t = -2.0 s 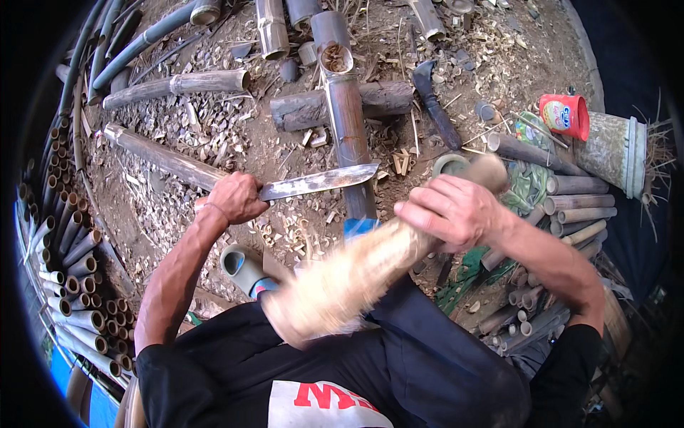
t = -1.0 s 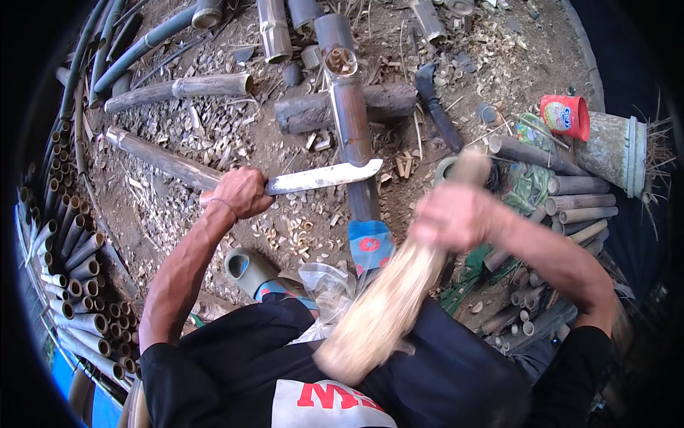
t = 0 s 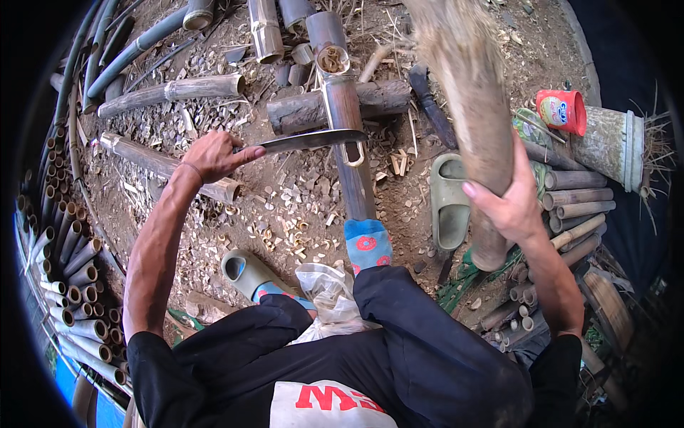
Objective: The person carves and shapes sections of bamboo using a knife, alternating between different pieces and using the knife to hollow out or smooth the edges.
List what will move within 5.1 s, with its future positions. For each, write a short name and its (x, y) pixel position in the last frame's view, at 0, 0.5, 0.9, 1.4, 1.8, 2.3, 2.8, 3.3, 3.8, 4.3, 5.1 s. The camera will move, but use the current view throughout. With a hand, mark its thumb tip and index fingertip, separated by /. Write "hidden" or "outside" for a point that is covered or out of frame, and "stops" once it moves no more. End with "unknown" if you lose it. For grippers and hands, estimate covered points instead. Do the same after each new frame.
machete with wooden handle: (283, 144) (277, 153) (284, 191) (282, 175) (161, 127) (173, 132) stops
frayed wooden club mallet: (481, 123) (399, 158) (456, 105) (416, 180) (403, 209) stops
curved carving knife with dark handle: (432, 109) (432, 109) (432, 109) (432, 109) (432, 109) (461, 113) (432, 146) (355, 186) (388, 119) (355, 216) (307, 179)
left hand: (262, 152)/(229, 163) (265, 158)/(243, 169) (262, 206)/(251, 194) (267, 188)/(249, 181) (176, 132)/(167, 146) (236, 149)/(210, 129) (383, 168)/(418, 169) (360, 186)/(358, 207) (347, 155)/(371, 153) (351, 265)/(339, 239) (295, 205)/(285, 188)
right hand: (465, 185)/(490, 119) (423, 199)/(417, 138) (443, 154)/(473, 80) (445, 197)/(422, 158) (431, 237)/(439, 227) (452, 121)/(458, 101) (419, 178)/(413, 157) (361, 219)/(365, 194) (377, 171)/(382, 168) (349, 204)/(351, 214) (331, 154)/(313, 175)

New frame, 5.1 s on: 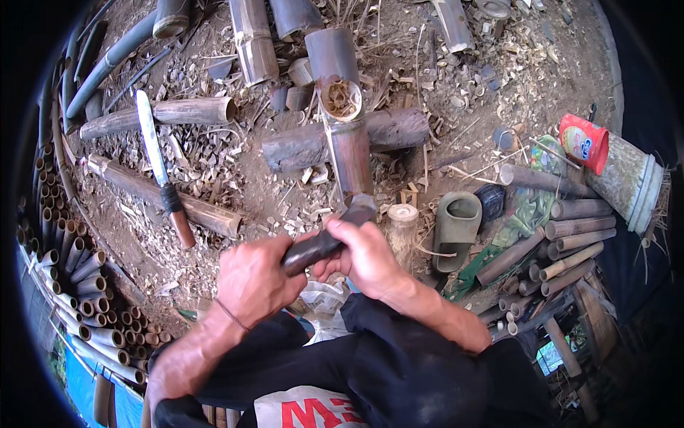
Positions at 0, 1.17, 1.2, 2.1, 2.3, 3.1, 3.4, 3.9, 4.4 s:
curved carving knife with dark handle: (310, 250) (324, 267) (329, 269) (368, 256) (371, 261) (334, 239) (402, 254) (406, 209) (430, 219)
left hand: (299, 272)/(288, 253) (301, 286)/(304, 264) (308, 291)/(310, 267) (369, 290)/(355, 266) (370, 290)/(361, 269) (317, 251)/(300, 246) (387, 291)/(366, 250) (366, 206)/(379, 225) (384, 219)/(414, 216)
right hand: (333, 215)/(315, 235) (348, 249)/(333, 250) (350, 249)/(337, 250) (366, 234)/(361, 240) (363, 250)/(363, 252) (344, 234)/(331, 227) (389, 259)/(388, 234) (393, 231)/(381, 220) (413, 242)/(413, 224)

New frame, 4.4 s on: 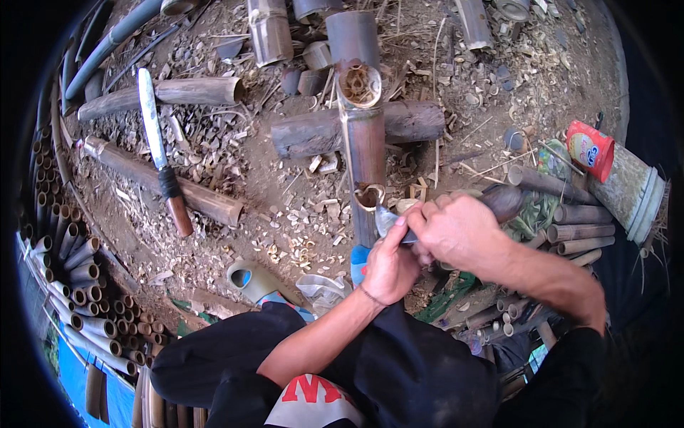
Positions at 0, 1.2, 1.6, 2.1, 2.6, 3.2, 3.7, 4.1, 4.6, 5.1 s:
curved carving knife with dark handle: (449, 217) (416, 166) (376, 262) (322, 224) (357, 213) (376, 253) (331, 254) (354, 270) (371, 252) (506, 148)
left hand: (399, 213)/(429, 213) (363, 204)/(408, 213) (358, 295)/(353, 257) (292, 243)/(288, 223) (336, 210)/(335, 204) (377, 284)/(367, 268) (295, 259)/(302, 246) (327, 290)/(334, 263) (356, 289)/(348, 268) (189, 187)/(145, 191)
right hand: (426, 239)/(427, 221) (396, 206)/(401, 195) (376, 244)/(373, 244) (362, 200)/(329, 207) (383, 214)/(357, 206) (372, 232)/(370, 239) (352, 241)/(334, 236) (364, 254)/(355, 249) (371, 237)/(365, 240) (504, 111)/(514, 124)

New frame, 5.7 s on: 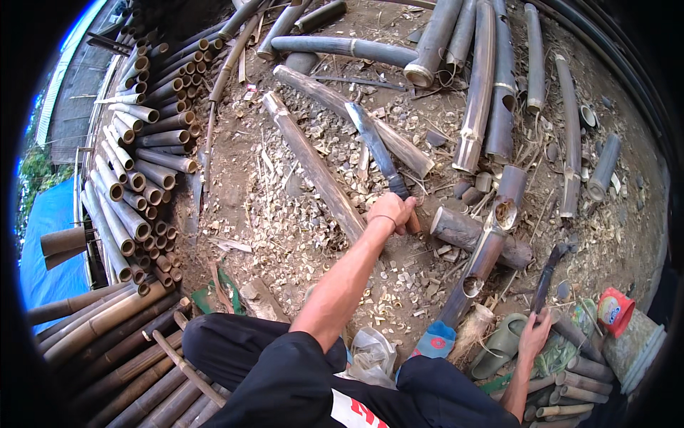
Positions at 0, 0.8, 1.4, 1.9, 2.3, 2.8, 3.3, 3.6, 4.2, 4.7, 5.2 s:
machete with wooden handle: (383, 163) (371, 180) stops
frayed wooden club mallet: (468, 337) (468, 337) (468, 337) (485, 358) (540, 415) hidden (463, 356) (463, 356) (470, 313) (505, 364) hidden
tapered brown bamboo pole: (356, 116) (355, 131) (319, 158) (554, 290) (562, 324) (583, 359) (454, 299) (513, 363) (580, 314) (570, 351) (561, 401)
left hand: (414, 198)/(402, 217) (372, 130)/(378, 134) (344, 159)/(341, 149) (552, 356)/(566, 287) (548, 365)/(568, 310) (591, 394)/(621, 332) (396, 259)/(420, 244) (465, 369)/(474, 342) (590, 361)/(604, 308) (568, 387)/(591, 338) (531, 422)/(578, 385)
right hand: (534, 315)/(544, 309) (483, 369)/(491, 361) (445, 359)/(468, 352) (452, 383)/(479, 367) outside/(520, 411) unknown

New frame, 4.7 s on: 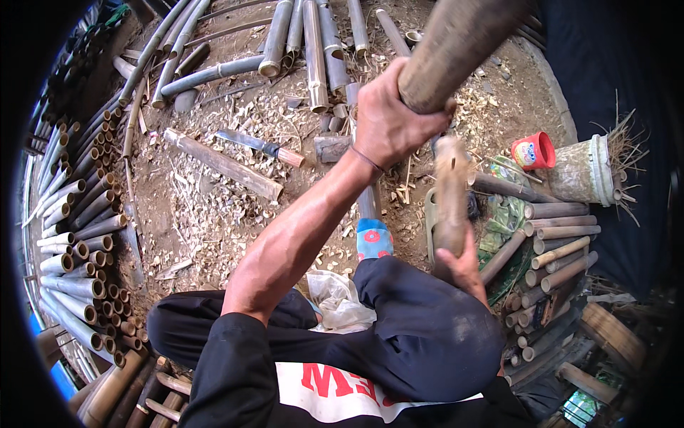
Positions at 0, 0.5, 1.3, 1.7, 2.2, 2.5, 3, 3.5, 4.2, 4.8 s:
frayed wooden club mallet: (450, 214) (655, 297) (657, 192) (654, 204) (612, 245) (446, 227) (412, 224) stops
curved carving knife with dark handle: (435, 142) (435, 142) (435, 142) (435, 142) (435, 142) (435, 142) (435, 142) (441, 135) (408, 216) (451, 157)
tapered brown bamboo pole: (422, 91) (464, 128) (462, 133) (454, 134) (451, 145) (485, 167) (474, 171) (458, 118) (460, 111) (431, 117)
left hand: (454, 110)/(423, 71) (473, 169)/(470, 112) (469, 169)/(470, 125) (459, 168)/(463, 125) (379, 178)/(378, 139) (370, 188)/(365, 178) (376, 173)/(376, 178) (427, 217)/(443, 116) (434, 179)/(430, 131) (389, 208)/(378, 110)

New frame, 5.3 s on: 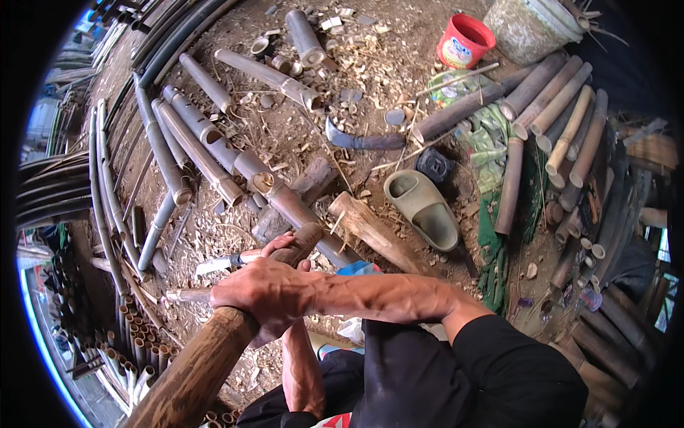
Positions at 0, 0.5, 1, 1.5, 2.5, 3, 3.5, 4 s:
bamboo section with two carved holes: (291, 208) (291, 208) (291, 208) (291, 208) (297, 218) (298, 214) (344, 245) (312, 220)
tapered brown bamboo pole: (246, 305) (277, 316) (210, 297) (223, 326) (227, 332) stops
thick straight bamboo section: (199, 153) (199, 153) (199, 153) (199, 153) (199, 153) (195, 151) (257, 190) (312, 180)
left hand: (312, 259)/(283, 239) (318, 273)/(286, 252) (275, 257)/(252, 233) (231, 308)/(229, 318) (293, 199)/(260, 210) (242, 189)/(227, 196) (355, 276)/(337, 253) (351, 263)/(337, 256)
right hand: (251, 338)/(227, 312) (267, 355)/(251, 340) (193, 339)/(173, 304) (402, 260)/(411, 228) (379, 157)/(377, 143) (298, 147)/(294, 132) (273, 229)/(273, 195) (335, 229)/(345, 193)

